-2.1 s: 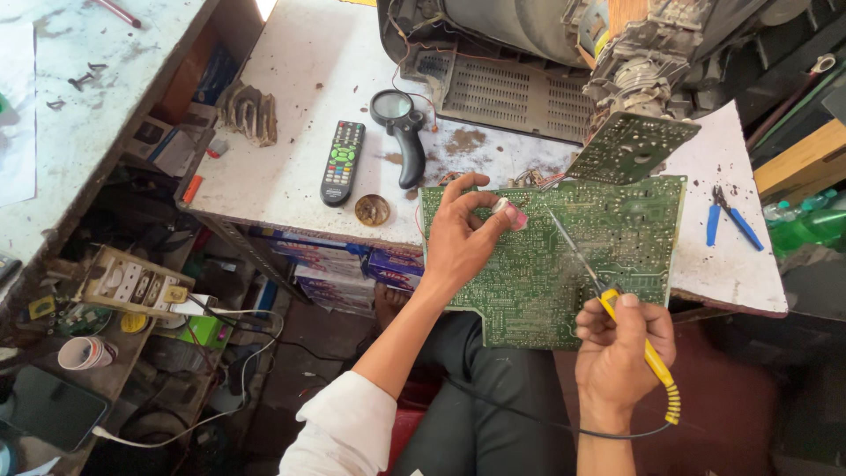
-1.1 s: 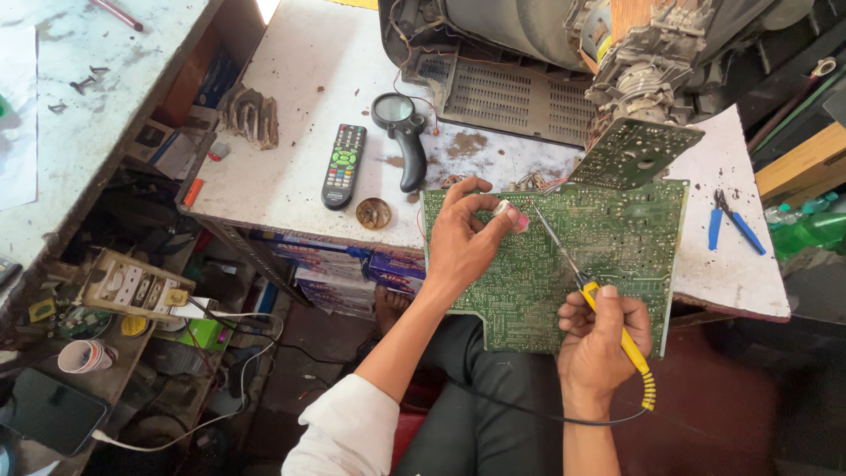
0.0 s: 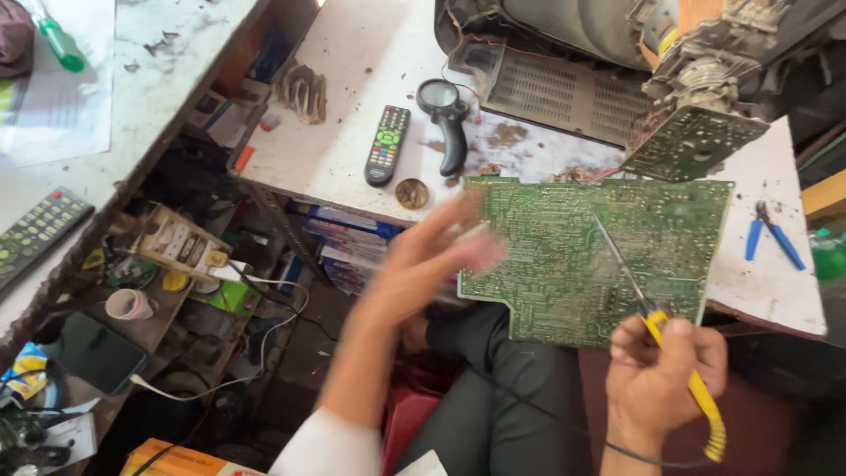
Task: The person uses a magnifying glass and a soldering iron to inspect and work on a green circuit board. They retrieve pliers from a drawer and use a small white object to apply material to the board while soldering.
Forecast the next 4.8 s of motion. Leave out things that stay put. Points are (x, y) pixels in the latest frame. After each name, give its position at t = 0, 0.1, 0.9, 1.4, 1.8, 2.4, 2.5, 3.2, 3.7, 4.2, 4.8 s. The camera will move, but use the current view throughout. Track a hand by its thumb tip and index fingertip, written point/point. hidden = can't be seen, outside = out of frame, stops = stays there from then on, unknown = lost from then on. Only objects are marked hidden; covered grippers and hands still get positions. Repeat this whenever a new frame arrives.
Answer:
yellow soldering iron: (657, 323) (673, 332) (660, 318) (637, 306) (618, 294) (610, 289) (611, 288) (606, 287) (672, 318) (697, 323) (640, 290)
small white and pink tool: (478, 247) (343, 331) (554, 207) (541, 204) (540, 204) (538, 204) (538, 204) (539, 205) (422, 250) (396, 275) (548, 200)
left hand: (446, 258)/(447, 241) (378, 292)/(385, 278) (550, 203)/(545, 196) (541, 199)/(533, 197) (541, 198)/(533, 199) (540, 199)/(531, 197) (540, 200)/(530, 197) (540, 202)/(530, 197) (410, 255)/(410, 222) (388, 277)/(385, 265) (547, 197)/(538, 195)
right hand: (678, 323)/(670, 333) (698, 335)/(689, 347) (685, 320)/(676, 325) (659, 306)/(652, 313) (638, 292)/(629, 301) (631, 286)/(622, 297) (631, 286)/(621, 297) (626, 286)/(615, 296) (700, 322)/(690, 329) (727, 328)/(712, 339) (665, 290)/(653, 298)

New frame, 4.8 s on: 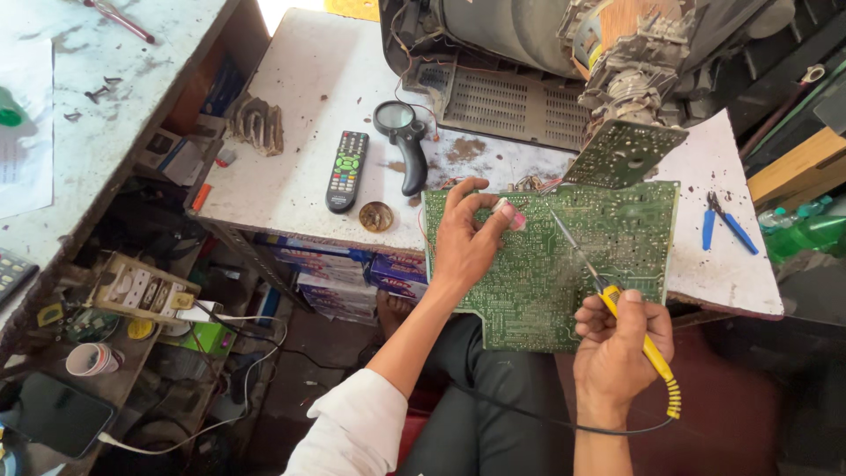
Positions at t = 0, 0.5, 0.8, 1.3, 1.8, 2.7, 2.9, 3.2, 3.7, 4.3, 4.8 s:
yellow soldering iron: (612, 296) (592, 289) (588, 288) (578, 294) (576, 293) (598, 295) (684, 335) (668, 352) (603, 301) (586, 297) (576, 296)
small white and pink tool: (510, 214) (507, 213) (507, 212) (507, 214) (506, 213) (481, 222) (230, 402) (308, 356) (493, 227) (495, 218) (493, 217)
left hand: (509, 211)/(500, 209) (508, 209)/(496, 206) (508, 210)/(497, 205) (508, 211)/(495, 205) (505, 210)/(494, 205) (464, 228)/(460, 214) (261, 361)/(265, 370) (317, 361)/(307, 356) (489, 229)/(481, 216) (495, 214)/(483, 209) (494, 215)/(481, 209)
right hand: (636, 293)/(626, 303) (614, 284)/(604, 295) (609, 285)/(598, 296) (599, 291)/(587, 302) (596, 289)/(586, 305) (625, 294)/(616, 302) (712, 338)/(697, 349) (695, 354)/(684, 360) (624, 298)/(615, 306) (606, 293)/(599, 303) (594, 291)/(586, 302)

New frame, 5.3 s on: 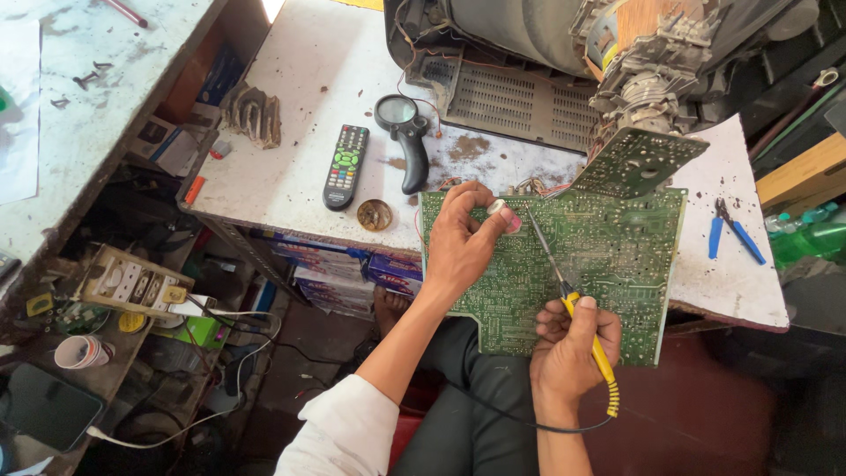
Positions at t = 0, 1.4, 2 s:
yellow soldering iron: (574, 303) (626, 325) (595, 306)
small white and pink tool: (505, 216) (404, 289) (501, 218)
left hand: (506, 213)/(492, 206) (391, 295)/(393, 279) (499, 214)/(492, 208)
right hand: (590, 299)/(581, 310) (653, 327)/(645, 334) (616, 302)/(605, 310)

